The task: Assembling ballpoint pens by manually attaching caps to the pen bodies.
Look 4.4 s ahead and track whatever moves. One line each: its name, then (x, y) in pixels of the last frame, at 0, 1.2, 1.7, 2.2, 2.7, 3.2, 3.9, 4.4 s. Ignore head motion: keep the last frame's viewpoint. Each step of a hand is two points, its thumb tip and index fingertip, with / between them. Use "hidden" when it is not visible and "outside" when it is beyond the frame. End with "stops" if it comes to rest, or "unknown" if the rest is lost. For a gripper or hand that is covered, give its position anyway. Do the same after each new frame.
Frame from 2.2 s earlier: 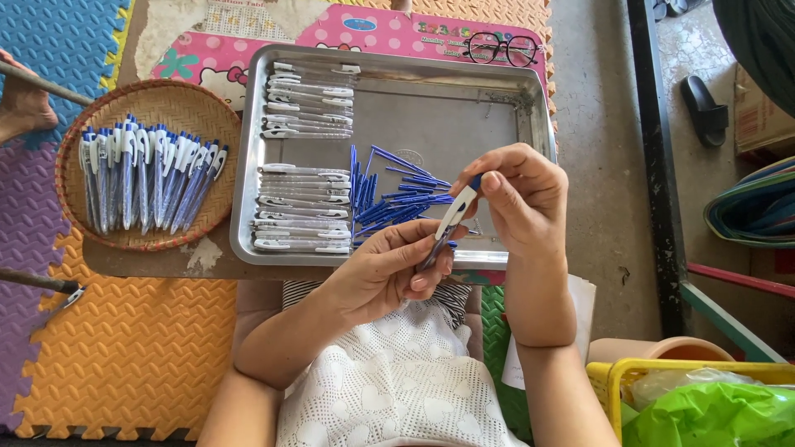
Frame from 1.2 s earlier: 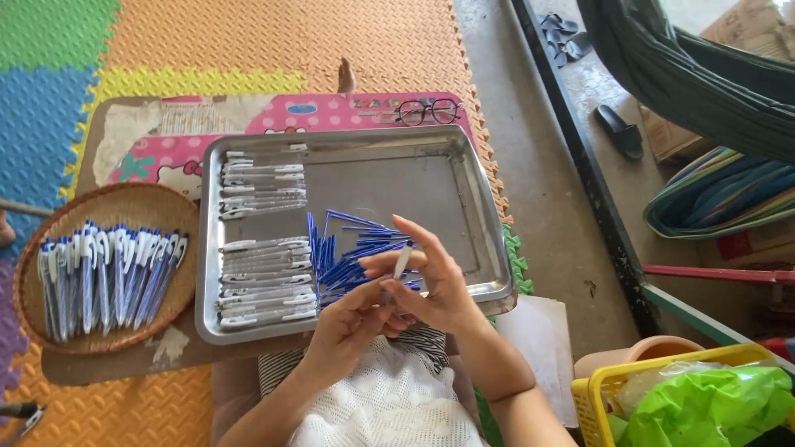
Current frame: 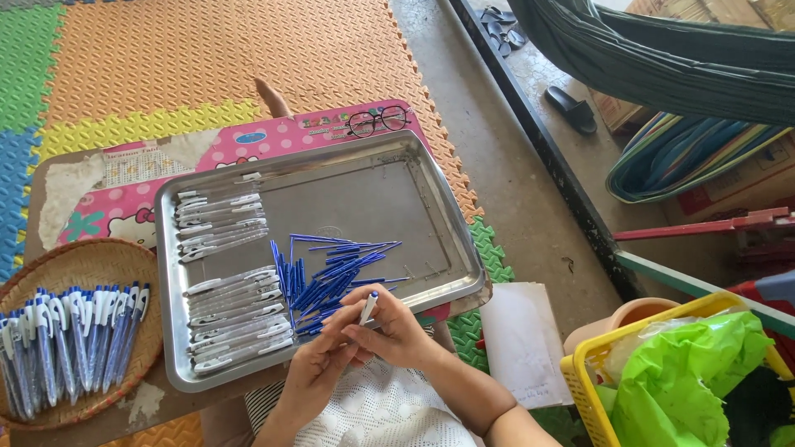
white and blue ballpoint pen: (366, 312) (35, 348) hidden hidden hidden hidden hidden hidden
thin blue ink refill: hidden hidden hidden hidden hidden (391, 286) (484, 266) (415, 291)
left hand: (353, 352)/(354, 315) (87, 347)/(51, 338) (126, 326)/(100, 311) (301, 256)/(291, 259) (302, 263)/(297, 265) (376, 295)/(375, 285) (419, 265)/(419, 270) (356, 302)/(354, 295)
right hand: (347, 333)/(344, 302) (374, 296)/(365, 294) (369, 301)/(361, 298) (368, 304)/(360, 303) (368, 304)/(360, 299) (427, 273)/(413, 277) (525, 264)/(508, 259) (462, 291)/(447, 292)

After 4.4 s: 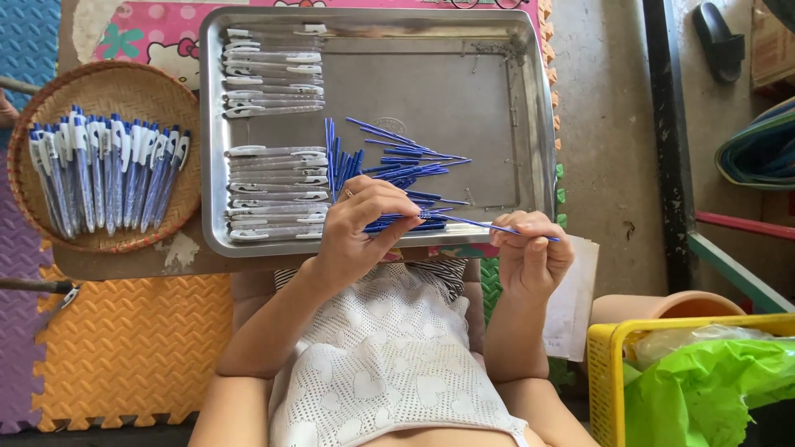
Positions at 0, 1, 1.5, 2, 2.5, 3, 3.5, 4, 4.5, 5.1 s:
thin blue ink refill: (491, 226) (457, 232) (492, 212) (472, 225) (454, 211) (434, 223) (407, 228) hidden hidden hidden
clear pen barrel with white clip: (276, 151) (276, 151) (280, 137) (237, 153) (332, 208) (351, 232) (350, 232) (343, 237) (329, 223) (350, 221)
left hand: (419, 221)/(421, 214) (445, 259)/(449, 224) (231, 128)/(233, 133) (219, 155)/(200, 122) (337, 219)/(350, 185) (365, 238)/(375, 223) (353, 240)/(373, 225) (344, 247)/(351, 226) (332, 232)/(347, 217) (367, 235)/(371, 216)
right hand: (543, 238)/(522, 232) (498, 217)/(479, 212) (522, 206)/(510, 199) (503, 218)/(491, 212) (494, 215)/(474, 202) (474, 224)/(454, 216) (448, 226)/(431, 221) (372, 199)/(392, 155) (439, 191)/(428, 176) (438, 225)/(436, 213)

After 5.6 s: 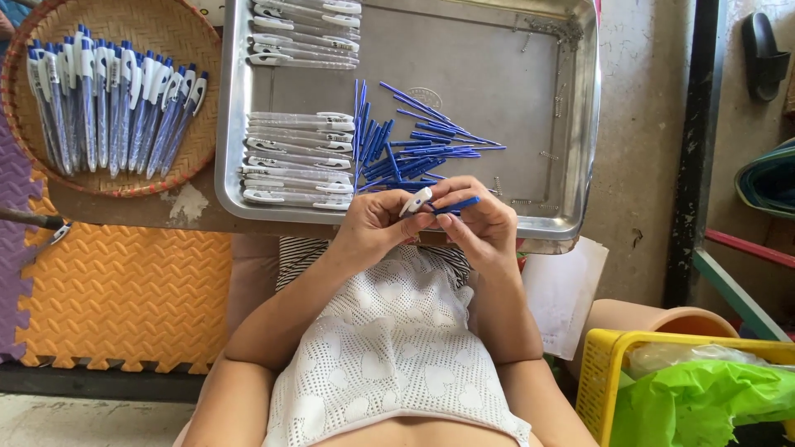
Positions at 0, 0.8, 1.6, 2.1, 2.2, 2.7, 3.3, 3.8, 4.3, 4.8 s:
clear pen barrel with white clip: (412, 206) (417, 239) (420, 234) (421, 226) (421, 227) (424, 229) (440, 212) (437, 230) (436, 202) hidden
blue pen push cap: (456, 206) (477, 201) (457, 198) (446, 181) (448, 183) (460, 184) (475, 186) hidden hidden hidden
left hand: (427, 221)/(430, 215) (424, 254)/(442, 233) (424, 247)/(445, 219) (418, 255)/(445, 234) (419, 257)/(446, 241) (420, 252)/(445, 224) (423, 243)/(445, 211) (405, 237)/(423, 226) (405, 228)/(426, 203) (102, 89)/(65, 57)
right hand: (440, 212)/(436, 201) (504, 200)/(488, 186) (444, 207)/(441, 203) (458, 198)/(440, 155) (461, 199)/(444, 156) (443, 237)/(439, 167) (429, 225)/(454, 166) (476, 225)/(429, 235) (421, 213)/(429, 189) (517, 161)/(538, 123)

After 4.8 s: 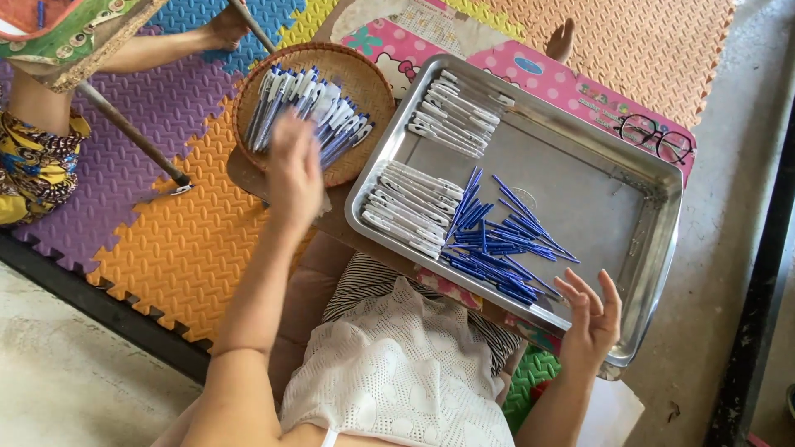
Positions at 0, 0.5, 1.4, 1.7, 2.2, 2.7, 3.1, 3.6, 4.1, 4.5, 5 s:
thin blue ink refill: (514, 199) (514, 199) (507, 191) (561, 174) (681, 349) (659, 328) (650, 314) (640, 317) (590, 319) (589, 316) (585, 314)
clear pen barrel with white clip: (426, 178) (426, 178) (426, 178) (426, 178) (426, 178) (426, 178) (426, 178) (426, 178) (426, 178) (429, 189) (433, 193)
left hand: (318, 138)/(316, 115) (291, 121)/(281, 102) (467, 293)/(482, 283) (469, 292)/(487, 285) (559, 292)/(559, 292) (558, 311)/(567, 302) (539, 309)/(549, 301) (545, 321)/(552, 317) (516, 282)/(530, 264) (407, 194)/(419, 182) (412, 200)/(418, 196)
right hand: (579, 297)/(604, 273) (578, 296)/(587, 280) (514, 208)/(506, 202) (538, 207)/(535, 196) (653, 369)/(659, 364) (631, 365)/(631, 356) (607, 359)/(604, 354) (590, 355)/(586, 349) (578, 341)/(573, 331) stops

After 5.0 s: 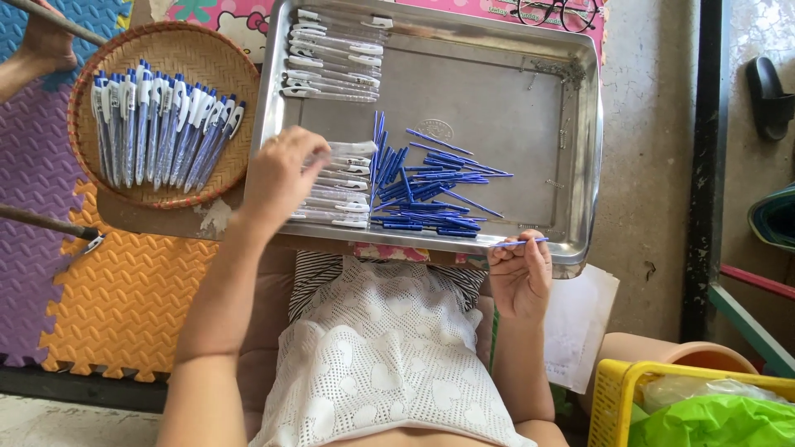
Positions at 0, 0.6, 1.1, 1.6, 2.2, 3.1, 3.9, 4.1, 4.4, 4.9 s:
thin blue ink refill: (519, 242) (489, 242) (484, 245) hidden hidden hidden hidden hidden hidden hidden
clear pen barrel with white clip: (335, 148) (397, 226) (393, 231) (414, 243) (380, 230) (381, 236) (383, 230) (407, 221) (415, 225) (417, 234)
blue pen push cap: hidden hidden hidden hidden hidden (491, 230) (477, 228) (470, 238) (451, 248) (454, 257)
left hand: (323, 158)/(326, 153) (382, 220)/(386, 217) (379, 228)/(383, 226) (398, 254)/(411, 240) (380, 248)/(392, 231) (380, 250)/(393, 232) (387, 244)/(395, 222) (410, 239)/(424, 212) (419, 242)/(431, 217) (419, 256)/(430, 231)
right hand: (536, 244)/(529, 236) (504, 247)/(501, 240) (499, 248)/(496, 242) (443, 242)/(468, 210) (470, 210)/(463, 200) (478, 241)/(473, 230) (479, 230)/(473, 219) (479, 244)/(474, 234) (462, 257)/(458, 245) (469, 262)/(471, 253)

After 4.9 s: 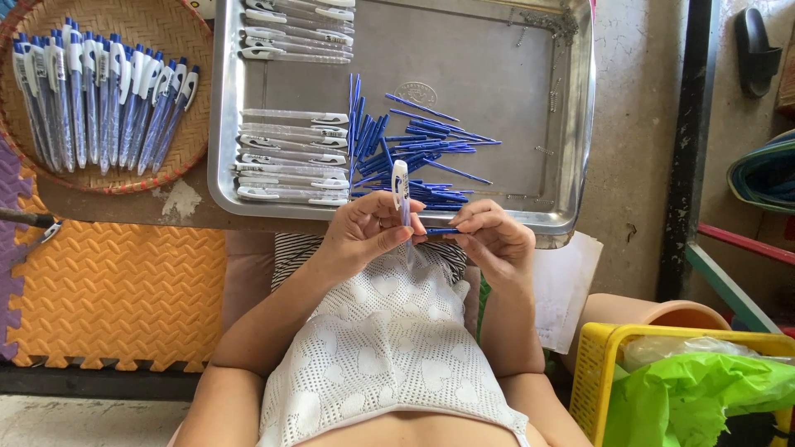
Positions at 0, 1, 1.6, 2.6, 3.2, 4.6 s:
clear pen barrel with white clip: (404, 209) (420, 221) (438, 248) (437, 253) (436, 258) (419, 237)
blue pen push cap: (442, 231) (452, 237) (507, 221) (484, 200) (481, 203) (470, 222)
left hand: (407, 232)/(418, 205) (422, 250)/(425, 221) (430, 260)/(447, 236) (425, 285)/(441, 245) (429, 280)/(443, 248) (412, 240)/(419, 227)
right hand: (458, 235)/(460, 226) (460, 244)/(453, 227) (536, 222)/(519, 207) (487, 221)/(490, 179) (503, 226)/(476, 184) (481, 213)/(423, 218)

